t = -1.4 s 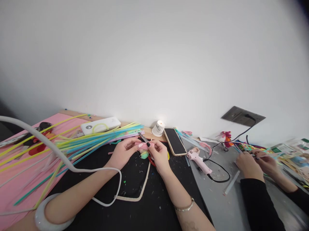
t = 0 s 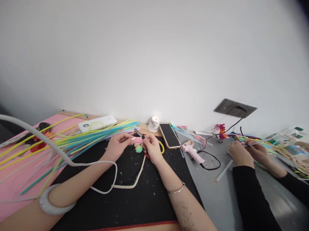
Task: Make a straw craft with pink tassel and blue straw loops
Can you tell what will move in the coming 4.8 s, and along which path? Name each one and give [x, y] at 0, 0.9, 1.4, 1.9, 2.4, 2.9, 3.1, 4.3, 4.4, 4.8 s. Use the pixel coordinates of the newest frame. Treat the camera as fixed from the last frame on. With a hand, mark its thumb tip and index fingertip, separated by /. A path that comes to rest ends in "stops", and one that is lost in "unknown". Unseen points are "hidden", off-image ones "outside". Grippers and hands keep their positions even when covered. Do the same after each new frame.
left hand: [136, 138]/[134, 139] [135, 138]/[134, 139] [137, 137]/[135, 135] [136, 138]/[134, 140] [134, 137]/[134, 136] [135, 139]/[135, 139] [136, 138]/[134, 139] [134, 137]/[134, 132] stops
right hand: [143, 136]/[144, 139] [145, 135]/[145, 139] [146, 134]/[145, 135] [143, 136]/[143, 138] [142, 137]/[141, 136] [143, 136]/[144, 139] [144, 136]/[144, 139] [141, 138]/[141, 131] [141, 138]/[141, 130] [141, 139]/[139, 132]

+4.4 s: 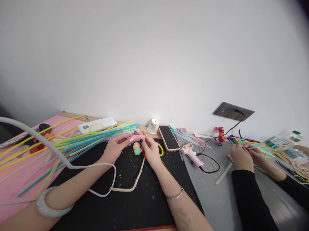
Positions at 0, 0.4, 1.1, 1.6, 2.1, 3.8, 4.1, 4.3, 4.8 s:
pink pipe-cleaner tassel bundle: [138, 138] [137, 139] [138, 143] [137, 141] [139, 141] [129, 142] stops
pink hot glue gun: [191, 154] [191, 154] [191, 154] [191, 154] [191, 154] hidden hidden [191, 147] [185, 137]
left hand: [134, 139]/[134, 134] [134, 139]/[135, 135] [136, 141]/[134, 142] [135, 140]/[133, 140] [135, 138]/[135, 137] [133, 135]/[135, 140] [132, 134]/[136, 139] stops
right hand: [141, 140]/[141, 132] [141, 142]/[139, 134] [143, 139]/[144, 142] [143, 138]/[143, 140] [147, 136]/[143, 139] unknown

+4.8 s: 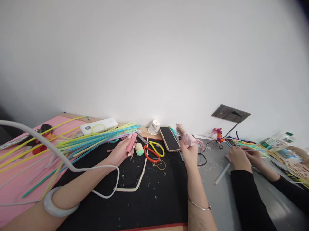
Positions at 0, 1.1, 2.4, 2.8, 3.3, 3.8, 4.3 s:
pink hot glue gun: [186, 138] [154, 146] [152, 147] [150, 150] [148, 152] [152, 148] [156, 145]
right hand: [181, 139]/[180, 135] [150, 150]/[147, 146] [149, 152]/[146, 149] [148, 156]/[142, 147] [147, 158]/[143, 158] [149, 154]/[145, 148] [152, 150]/[149, 147]

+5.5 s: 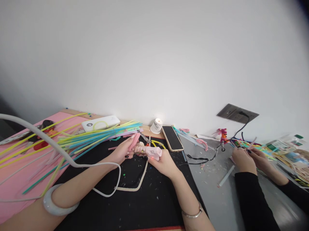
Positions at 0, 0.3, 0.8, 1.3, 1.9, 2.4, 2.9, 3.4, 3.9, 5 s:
pink hot glue gun: [151, 152] [154, 148] [158, 144] [157, 145] [157, 145] [156, 146] [158, 145] [157, 145] stops
right hand: [149, 158]/[144, 155] [151, 153]/[147, 147] [155, 150]/[152, 147] [154, 150]/[152, 148] [154, 150]/[151, 149] [153, 151]/[150, 149] [154, 150]/[151, 148] [153, 150]/[151, 147] [153, 152]/[149, 147] [153, 152]/[150, 151]

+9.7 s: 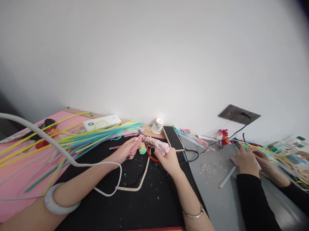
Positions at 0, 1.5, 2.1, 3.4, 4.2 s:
pink pipe-cleaner tassel bundle: [137, 144] [135, 142] [135, 142] [122, 129] [127, 133]
pink hot glue gun: [159, 145] [187, 137] [192, 143] [192, 155] [192, 155]
short pink pipe-cleaner piece: [115, 148] [115, 148] [115, 148] [115, 148] [134, 143]
left hand: [142, 137]/[139, 144] [139, 135]/[141, 139] [139, 135]/[141, 140] [122, 126]/[124, 124] [129, 129]/[130, 128]
right hand: [156, 150]/[152, 146] [185, 143]/[186, 140] [189, 147]/[192, 145] [157, 141]/[154, 147] [139, 143]/[138, 142]

